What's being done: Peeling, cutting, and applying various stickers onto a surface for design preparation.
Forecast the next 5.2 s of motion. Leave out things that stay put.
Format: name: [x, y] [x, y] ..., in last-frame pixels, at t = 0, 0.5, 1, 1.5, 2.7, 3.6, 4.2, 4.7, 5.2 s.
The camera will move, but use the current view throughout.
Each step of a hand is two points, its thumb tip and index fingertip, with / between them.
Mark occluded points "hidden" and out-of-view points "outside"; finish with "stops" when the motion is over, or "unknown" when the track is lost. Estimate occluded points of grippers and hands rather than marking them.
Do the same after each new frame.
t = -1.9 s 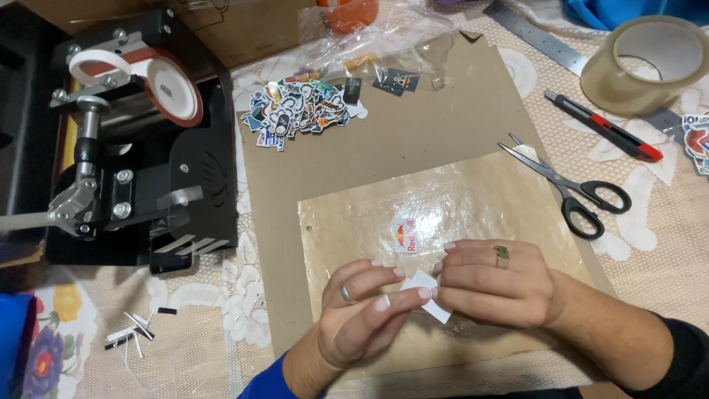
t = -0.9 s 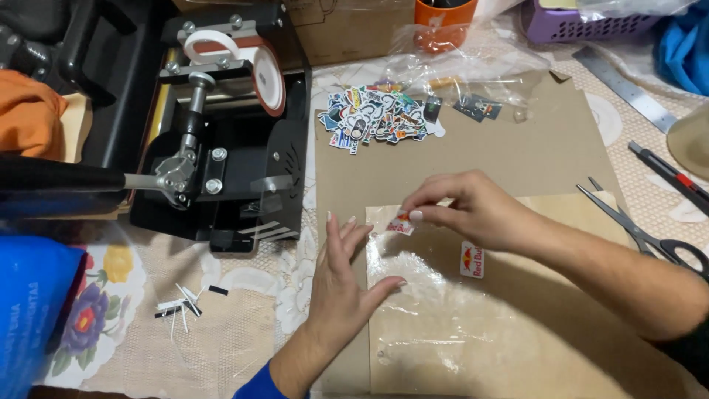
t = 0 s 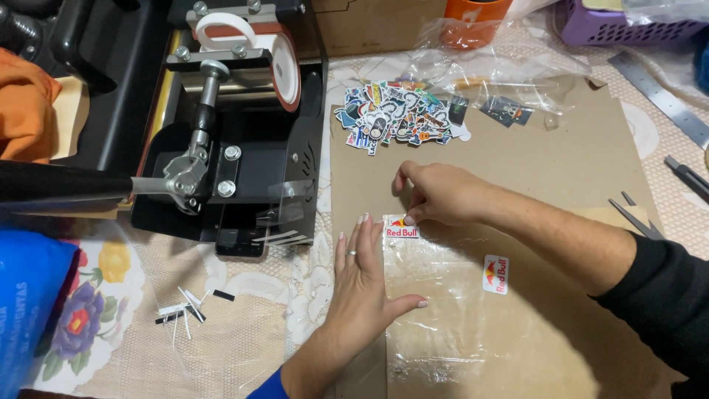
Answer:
black-handled scissors: [648, 231] [648, 231] [648, 231] [650, 241] outside outside [666, 284] [610, 295] [603, 243]
Red Bull sticker: [402, 228] [403, 227] [407, 231] [473, 242] stops
small clear tape strip: hidden hidden hidden hidden [611, 282] [638, 304] [608, 255] [604, 253] [577, 245]
left hand: [428, 304]/[369, 221] [427, 302]/[374, 221] [427, 304]/[381, 221] [402, 266]/[403, 259] [597, 282]/[610, 277] [644, 320]/[630, 256] [592, 264]/[592, 251] [590, 258]/[589, 245] [578, 255]/[579, 232]
right hand: [408, 221]/[402, 192] [411, 219]/[400, 189] [413, 209]/[405, 199] [659, 288]/[647, 259] [667, 280]/[696, 266] [647, 285]/[702, 290] [595, 340]/[601, 283] [534, 316]/[561, 292] [536, 250]/[570, 258]

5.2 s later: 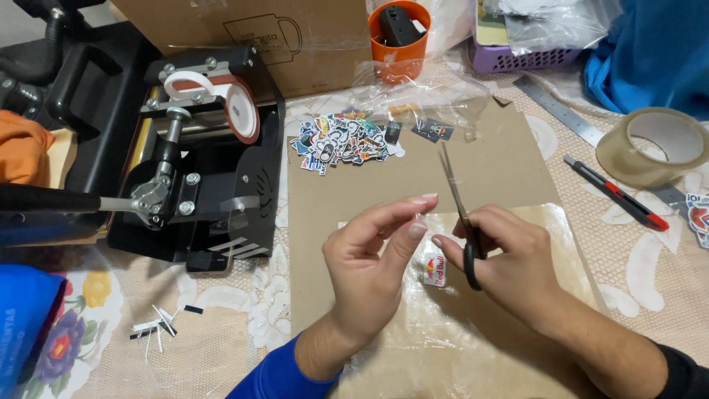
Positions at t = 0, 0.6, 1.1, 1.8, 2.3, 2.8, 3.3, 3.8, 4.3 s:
black-handled scissors: [465, 222] [469, 209] [491, 203] [500, 208] stops
small clear tape strip: [421, 218] hidden hidden [416, 316] [415, 335] [414, 355] [413, 377] hidden hidden
left hand: [420, 226]/[423, 209] [477, 250]/[452, 199] [430, 273]/[409, 204] [408, 316]/[389, 257] [432, 372]/[407, 317] [439, 362]/[427, 313] [404, 376]/[379, 267] [436, 373]/[418, 298] [444, 373]/[426, 309]
right hand: [437, 238]/[463, 243] [470, 211]/[489, 217] [508, 229]/[495, 194] [437, 286]/[438, 255] [462, 303]/[455, 293] [463, 314]/[451, 303] [467, 311]/[455, 302] [463, 310]/[455, 298] [465, 313]/[462, 304]

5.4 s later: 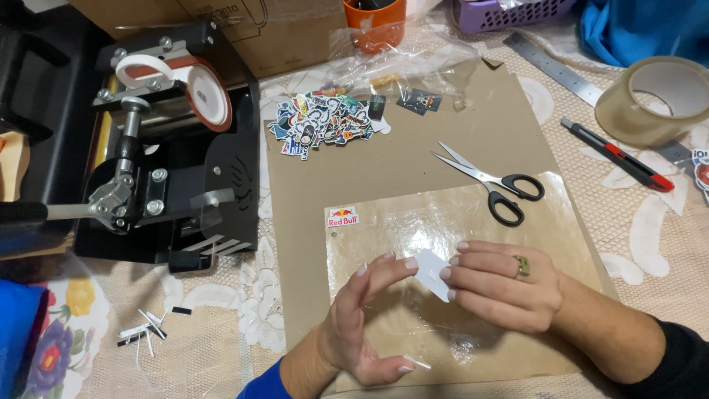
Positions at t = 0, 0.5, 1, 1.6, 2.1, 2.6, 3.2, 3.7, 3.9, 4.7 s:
black-handled scissors: [492, 181] [492, 181] [492, 181] [492, 181] [492, 181] [467, 170] [482, 178] [465, 261] [463, 259] [462, 217]
Red Bull sticker: [430, 273] [415, 229] [381, 213] [374, 213] stops
small clear tape strip: [419, 362] hidden hidden hidden hidden hidden hidden [443, 216] [443, 216] hidden
left hand: [411, 361]/[363, 271] [370, 288]/[311, 218] [386, 287]/[342, 208] [388, 285]/[349, 214] [389, 284]/[351, 213] [371, 264]/[357, 224] [390, 238]/[392, 233] [435, 223]/[437, 215] [437, 221]/[440, 211] [450, 226]/[446, 208]
right hand: [455, 297]/[451, 290] [429, 227]/[430, 207] [391, 211]/[390, 194] [381, 208]/[390, 190] [372, 213]/[386, 193] [456, 194]/[456, 179] [489, 210]/[476, 167] [435, 282]/[451, 261] [435, 277]/[454, 262] [471, 230]/[470, 224]

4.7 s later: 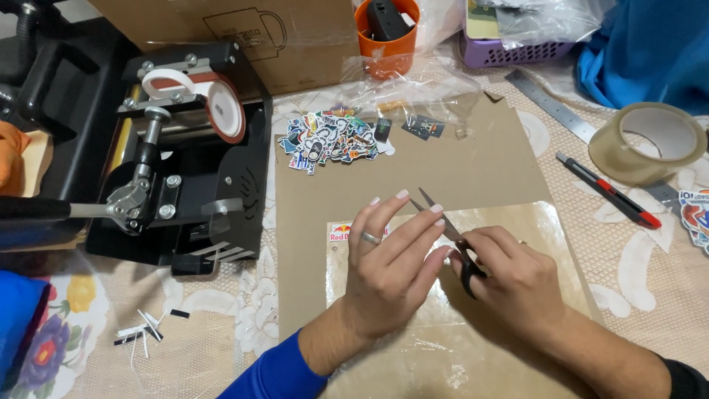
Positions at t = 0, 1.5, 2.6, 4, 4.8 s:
black-handled scissors: [456, 238] [470, 193] stops
yellow lettered sticker: hidden [313, 122] [338, 132] [378, 278] [383, 276]
left hand: [444, 246]/[441, 228] [331, 250]/[341, 242] [317, 253]/[304, 234] [365, 295]/[362, 301] [387, 305]/[363, 291]
right hand: [464, 251]/[464, 245] [321, 120]/[314, 119] [346, 133]/[348, 128] [404, 303]/[394, 295] [409, 308]/[404, 297]

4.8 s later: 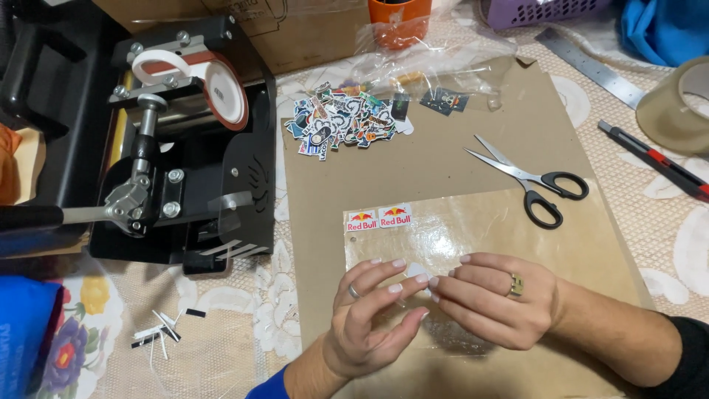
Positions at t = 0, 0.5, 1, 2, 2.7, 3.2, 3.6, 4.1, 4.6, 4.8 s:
black-handled scissors: [527, 178] [527, 178] [527, 178] [527, 178] [527, 178] [527, 178] [527, 178] [518, 184] [473, 246] [443, 281]
yellow lettered sticker: [419, 275] [424, 276] [416, 288] [428, 203] stops
left hand: [422, 305]/[398, 293] [426, 313]/[388, 271] [397, 284]/[345, 245] [426, 257]/[395, 186] [427, 257]/[409, 193] [427, 258]/[412, 197] [426, 257]/[414, 199] [372, 225]/[377, 217] [382, 234]/[383, 231] [374, 236]/[393, 235]
right hand: [452, 311]/[444, 297] [443, 311]/[444, 296] [445, 299]/[441, 295] [437, 207]/[437, 201] [437, 208]/[438, 200] [434, 208]/[440, 203] [441, 204]/[447, 188] [542, 199]/[532, 175] [498, 271]/[478, 238] [452, 317]/[451, 284]

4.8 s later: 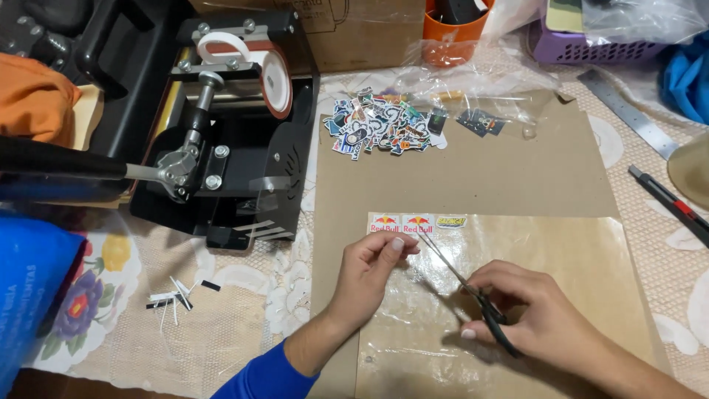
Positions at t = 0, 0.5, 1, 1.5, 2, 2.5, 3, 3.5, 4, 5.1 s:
black-handled scissors: [471, 292] [499, 293] [499, 288] [490, 286] [462, 314] [463, 313] [462, 308] [463, 307] [464, 289] [578, 197]
small clear tape strip: [412, 243] [442, 286] [463, 306] [458, 303] [431, 277] [431, 277] [430, 274] [431, 276] hidden hidden
left hand: [399, 241]/[415, 244] [440, 285]/[436, 283] [459, 305]/[461, 303] [451, 299]/[450, 303] [427, 279]/[428, 279] [427, 278]/[430, 279] [426, 274]/[428, 273] [426, 276]/[426, 273] [419, 275]/[426, 265] [418, 276]/[422, 253]
right hand: [462, 332]/[465, 300] [473, 317]/[487, 301] [472, 306]/[485, 300] [464, 307]/[477, 295] [448, 356]/[463, 329] [444, 350]/[469, 335] [444, 341]/[469, 334] [445, 337]/[475, 332] [465, 301]/[472, 298] [589, 225]/[579, 190]

